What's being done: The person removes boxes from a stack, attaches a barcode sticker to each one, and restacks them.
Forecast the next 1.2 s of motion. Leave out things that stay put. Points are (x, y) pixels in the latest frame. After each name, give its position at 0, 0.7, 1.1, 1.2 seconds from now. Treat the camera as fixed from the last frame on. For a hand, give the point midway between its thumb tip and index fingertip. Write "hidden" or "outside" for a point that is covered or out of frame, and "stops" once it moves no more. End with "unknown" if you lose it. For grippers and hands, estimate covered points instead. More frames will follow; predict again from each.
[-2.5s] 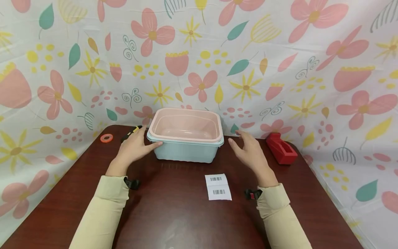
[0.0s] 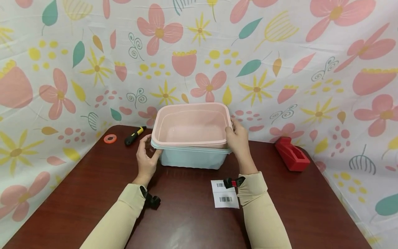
pink plastic tub: (192, 126) (196, 112) (218, 108) (231, 111)
right hand: (235, 121) (244, 111) (270, 113) (283, 117)

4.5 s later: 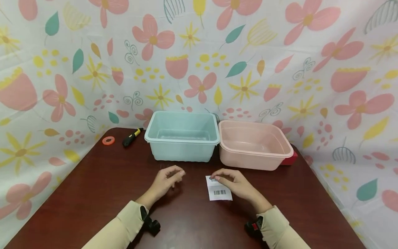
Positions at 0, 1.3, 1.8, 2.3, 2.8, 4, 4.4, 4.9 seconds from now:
white sticker backing sheet: (219, 189) (207, 195) (204, 190) (199, 180) (196, 179) (201, 190) (202, 193) (207, 195)
barcode sticker: (213, 180) (203, 186) (199, 182) (197, 172) (194, 172) (193, 187) (194, 191) (199, 195)
left hand: (191, 173) (209, 189) (205, 185) (201, 175) (197, 176) (205, 176) (208, 181) (209, 182)
right hand: (222, 177) (210, 177) (212, 177) (212, 173) (208, 180) (210, 183) stops

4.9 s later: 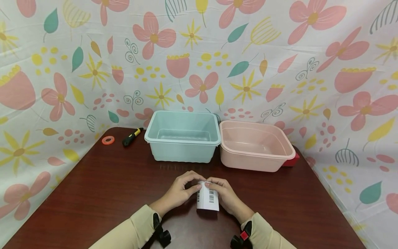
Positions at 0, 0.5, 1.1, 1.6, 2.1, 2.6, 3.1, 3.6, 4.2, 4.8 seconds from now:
white sticker backing sheet: (207, 196) (208, 197) (210, 197) (211, 198) (210, 197) (212, 193) (217, 185) (220, 181) (224, 179) (225, 179)
barcode sticker: (199, 196) (199, 196) (200, 197) (202, 197) (201, 197) (204, 191) (208, 185) (209, 182) (208, 181) (203, 179)
left hand: (210, 183) (209, 183) (208, 185) (209, 186) (209, 185) (207, 182) (206, 180) (206, 180) (206, 179) (201, 175)
right hand: (210, 186) (211, 186) (212, 185) (212, 184) (212, 185) (215, 182) (222, 177) (227, 174) (232, 172) (234, 172)

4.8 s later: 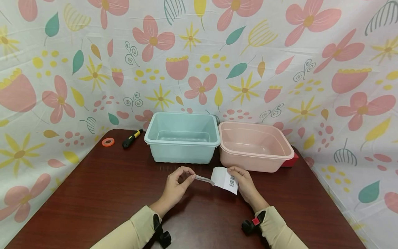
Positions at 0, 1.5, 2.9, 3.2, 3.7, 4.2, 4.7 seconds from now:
white sticker backing sheet: (225, 180) (238, 192) stops
barcode sticker: (203, 179) (188, 167) (184, 160) (183, 159) (183, 154) stops
left hand: (201, 175) (185, 163) (182, 157) (181, 155) (181, 151) stops
right hand: (233, 172) (247, 177) (196, 160) (197, 158) (197, 154) stops

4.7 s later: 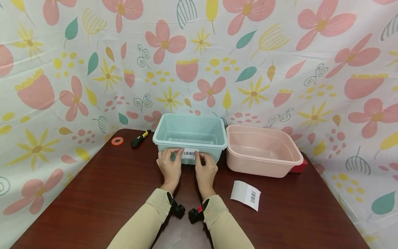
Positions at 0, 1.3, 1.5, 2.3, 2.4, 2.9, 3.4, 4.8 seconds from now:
left hand: (188, 150) (187, 152) (187, 155) (187, 157) (187, 156) (184, 155) (185, 156) (204, 168)
right hand: (203, 154) (205, 155) (205, 156) (202, 159) (202, 159) (202, 159) (201, 159) (218, 180)

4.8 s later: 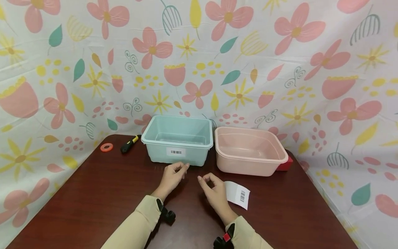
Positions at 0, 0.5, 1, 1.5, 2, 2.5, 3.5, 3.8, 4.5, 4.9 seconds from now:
white sticker backing sheet: (237, 194) (233, 195) (232, 199) (217, 206) (216, 204) (214, 201) (213, 204) (214, 209) stops
left hand: (193, 169) (199, 173) (203, 172) (218, 187) (219, 197) (219, 193) (219, 192) (219, 195) stops
right hand: (207, 180) (240, 182) (239, 190) (223, 196) (224, 195) (224, 191) (223, 194) (222, 197) stops

